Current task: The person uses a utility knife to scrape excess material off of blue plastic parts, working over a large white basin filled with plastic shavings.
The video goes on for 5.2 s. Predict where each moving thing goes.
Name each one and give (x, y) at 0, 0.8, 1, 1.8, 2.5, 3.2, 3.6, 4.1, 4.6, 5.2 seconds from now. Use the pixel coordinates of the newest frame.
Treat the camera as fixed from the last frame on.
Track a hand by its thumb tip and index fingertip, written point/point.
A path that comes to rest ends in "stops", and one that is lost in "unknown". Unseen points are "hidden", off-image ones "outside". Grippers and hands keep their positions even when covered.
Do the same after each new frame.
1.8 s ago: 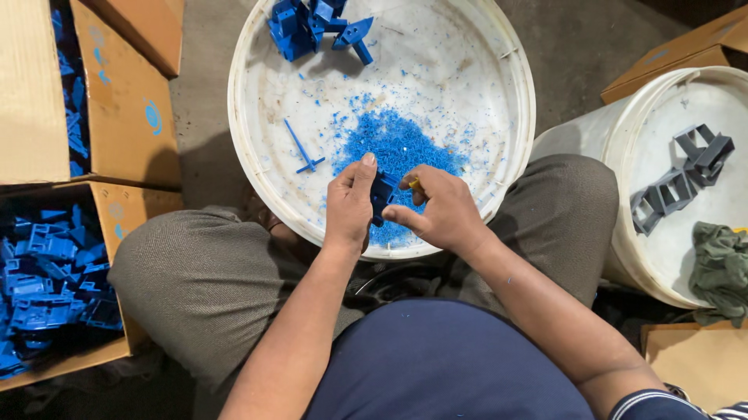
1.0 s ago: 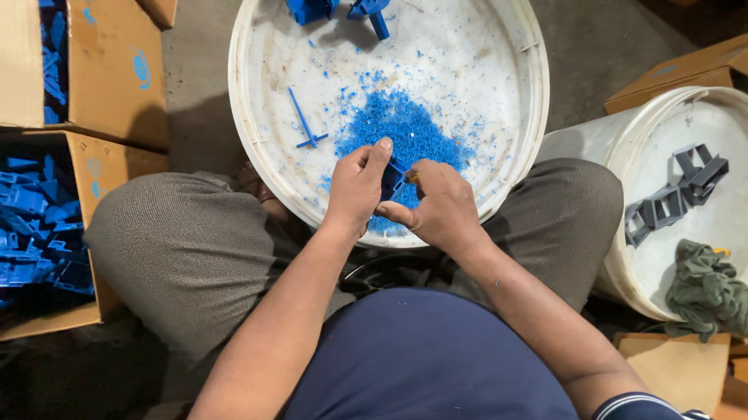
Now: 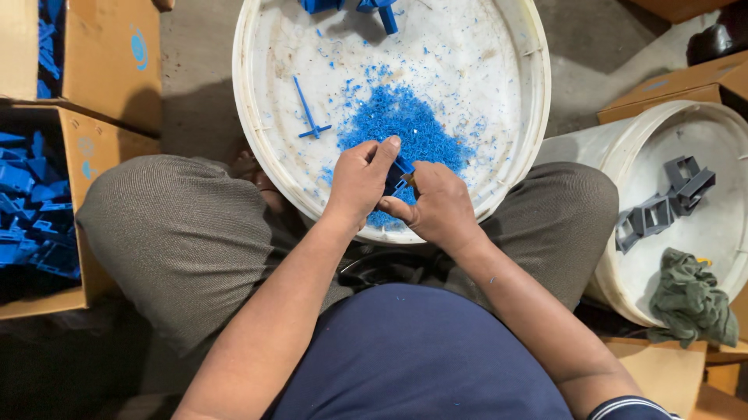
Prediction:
blue plastic housing part: (397, 177) (395, 174) (391, 169) (394, 152) (379, 167) (375, 175) (375, 174) (379, 174) (370, 160) (386, 177)
yellow utility knife: (411, 180) (408, 182) (408, 185) (412, 171) (415, 175) (394, 179) (393, 179) (397, 179) (425, 154) (409, 170)
left hand: (395, 140)/(384, 173) (394, 138)/(385, 170) (388, 135)/(379, 161) (387, 159)/(384, 153) (378, 124)/(372, 147) (378, 125)/(363, 153) (380, 126)/(365, 154) (385, 129)/(367, 156) (379, 122)/(374, 141) (398, 137)/(387, 156)
right hand: (374, 208)/(420, 191) (377, 202)/(414, 192) (383, 191)/(411, 200) (386, 180)/(416, 184) (411, 174)/(404, 181) (392, 186)/(391, 174) (391, 187)/(391, 178) (388, 188)/(393, 173) (423, 161)/(415, 144) (373, 214)/(410, 179)

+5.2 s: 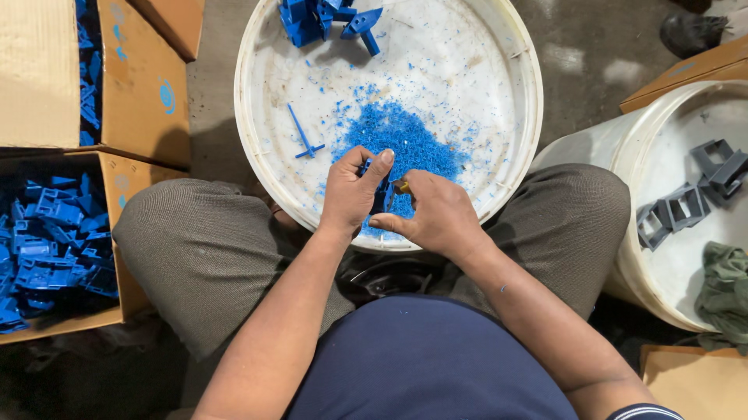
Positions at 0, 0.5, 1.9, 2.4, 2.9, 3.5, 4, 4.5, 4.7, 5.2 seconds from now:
blue plastic housing part: (383, 192) (379, 196) (377, 191) (378, 194) (379, 195) (378, 193) (374, 185) (377, 179) stops
yellow utility knife: (403, 184) (395, 188) (393, 204) (396, 200) (398, 199) (395, 205) (401, 204) (405, 197) stops
left hand: (389, 155)/(383, 173) (385, 154)/(380, 174) (379, 151)/(374, 172) (382, 152)/(375, 174) (382, 153)/(376, 175) (380, 153)/(374, 174) (358, 145)/(361, 163) (355, 150)/(363, 159) stops
right hand: (373, 227)/(406, 192) (367, 228)/(400, 195) (366, 219)/(405, 212) (365, 222)/(406, 210) (366, 223)/(405, 206) (366, 221)/(409, 213) (372, 214)/(404, 209) (379, 199)/(406, 210) (378, 198)/(403, 209) (378, 201)/(411, 207)

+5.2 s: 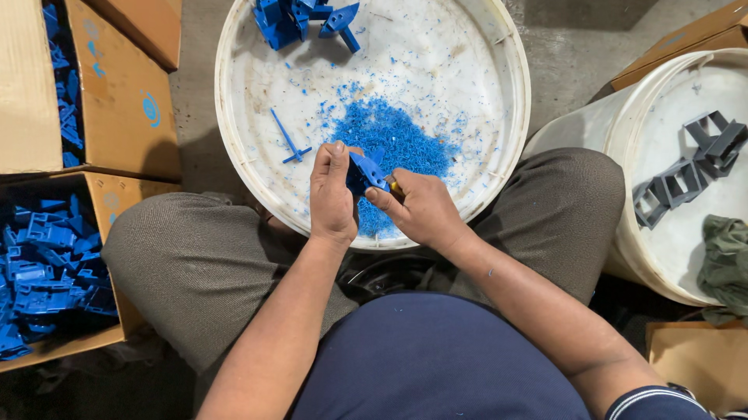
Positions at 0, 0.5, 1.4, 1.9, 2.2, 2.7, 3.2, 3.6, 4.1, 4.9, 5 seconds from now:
blue plastic housing part: (366, 173) (368, 173) (374, 189) (367, 189) (365, 186) (368, 186) (368, 187) (367, 187) (366, 186) (350, 167) (349, 159)
yellow utility knife: (394, 186) (396, 190) hidden hidden (396, 191) (389, 191) (387, 192) (387, 192) (385, 191) (382, 171) (384, 167)
left hand: (338, 146)/(348, 160) (341, 148)/(350, 161) (363, 150)/(364, 168) (359, 148)/(360, 166) (352, 144)/(352, 169) (357, 147)/(358, 168) (359, 146)/(359, 169) (358, 146)/(357, 170) (360, 146)/(359, 167) (354, 138)/(348, 133) (349, 139)/(347, 128)
right hand: (367, 196)/(402, 201) (369, 194)/(399, 205) (388, 166)/(396, 168) (382, 197)/(391, 198) (370, 213)/(387, 186) (361, 215)/(385, 191) (362, 213)/(385, 191) (361, 213)/(386, 192) (360, 219)/(388, 198) (362, 180)/(369, 187) (371, 174)/(372, 184)

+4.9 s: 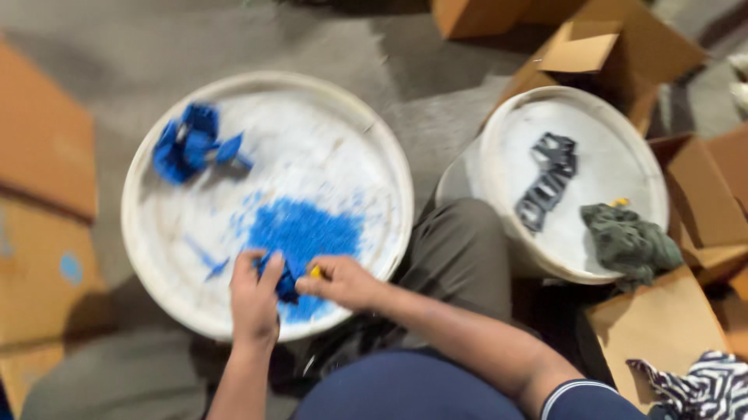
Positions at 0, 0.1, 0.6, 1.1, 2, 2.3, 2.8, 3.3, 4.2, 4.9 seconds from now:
blue plastic housing part: (282, 280) (280, 273) (282, 292) (296, 299) (297, 290) (297, 301) (293, 296) (329, 248) (255, 313) (276, 322)
yellow utility knife: (316, 272) (316, 267) (315, 282) (321, 301) (326, 275) (328, 296) (331, 290) (356, 254) (304, 318) (305, 341)
left hand: (278, 255)/(274, 251) (274, 257)/(272, 247) (244, 274)/(260, 273) (266, 275)/(276, 291) (276, 276)/(286, 275) (263, 277)/(280, 285) (237, 281)/(281, 271) (294, 250)/(288, 246) (237, 301)/(240, 306) (260, 307)/(258, 313)
right hand: (298, 287)/(309, 289) (305, 279)/(311, 286) (301, 320)/(315, 291) (302, 326)/(331, 307) (309, 281)/(317, 288) (314, 329)/(321, 295) (312, 319)/(318, 292) (339, 243)/(333, 245) (327, 330)/(302, 308) (328, 349)/(297, 331)

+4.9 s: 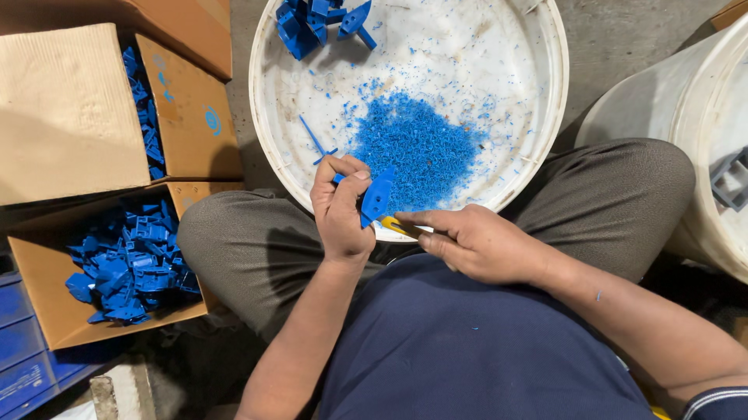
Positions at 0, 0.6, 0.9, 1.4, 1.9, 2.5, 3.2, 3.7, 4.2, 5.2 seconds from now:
blue plastic housing part: (375, 198) (374, 200) (373, 202) (378, 202) (385, 190) (383, 190) (386, 190) (388, 185) (390, 186) (412, 198)
yellow utility knife: (402, 226) (400, 223) (403, 212) (405, 213) (413, 205) (416, 201) (416, 207) (410, 206) (414, 203) (443, 169)
left hand: (361, 177)/(358, 184) (362, 180)/(356, 187) (360, 182)/(354, 187) (363, 180)/(361, 179) (370, 166)/(362, 156) (371, 171)/(368, 176) (368, 170)/(364, 181) (368, 166)/(366, 179) (369, 168)/(369, 181) (435, 215)/(406, 172)
right hand: (425, 242)/(396, 214) (433, 245)/(404, 217) (432, 233)/(408, 207) (433, 233)/(410, 208) (438, 230)/(421, 199) (440, 224)/(423, 194) (437, 230)/(420, 200) (437, 227)/(419, 203) (436, 224)/(418, 202) (445, 187)/(442, 192)

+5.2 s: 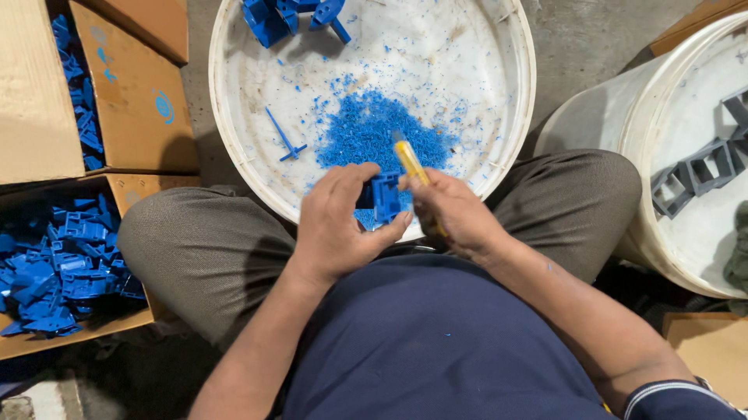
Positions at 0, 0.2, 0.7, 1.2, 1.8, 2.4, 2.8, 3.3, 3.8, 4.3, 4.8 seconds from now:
blue plastic housing part: (383, 197) (372, 185) (359, 209) (365, 216) (362, 208) (365, 208) (359, 199) (364, 208) stops
yellow utility knife: (413, 167) (443, 145) (391, 217) (384, 226) (387, 213) (390, 210) (409, 195) (400, 213) stops
left hand: (407, 214)/(377, 170) (371, 194)/(371, 169) (385, 245)/(372, 192) (384, 250)/(381, 205) (396, 224)/(375, 187) (398, 222)/(374, 189) (394, 210)/(371, 182) (394, 232)/(379, 191) stops
right hand: (415, 185)/(411, 190) (436, 172)/(427, 155) (406, 227)/(395, 209) (395, 233)/(394, 216) (405, 223)/(397, 203) (403, 220)/(398, 205) (414, 205)/(406, 200) (408, 219)/(408, 206) stops

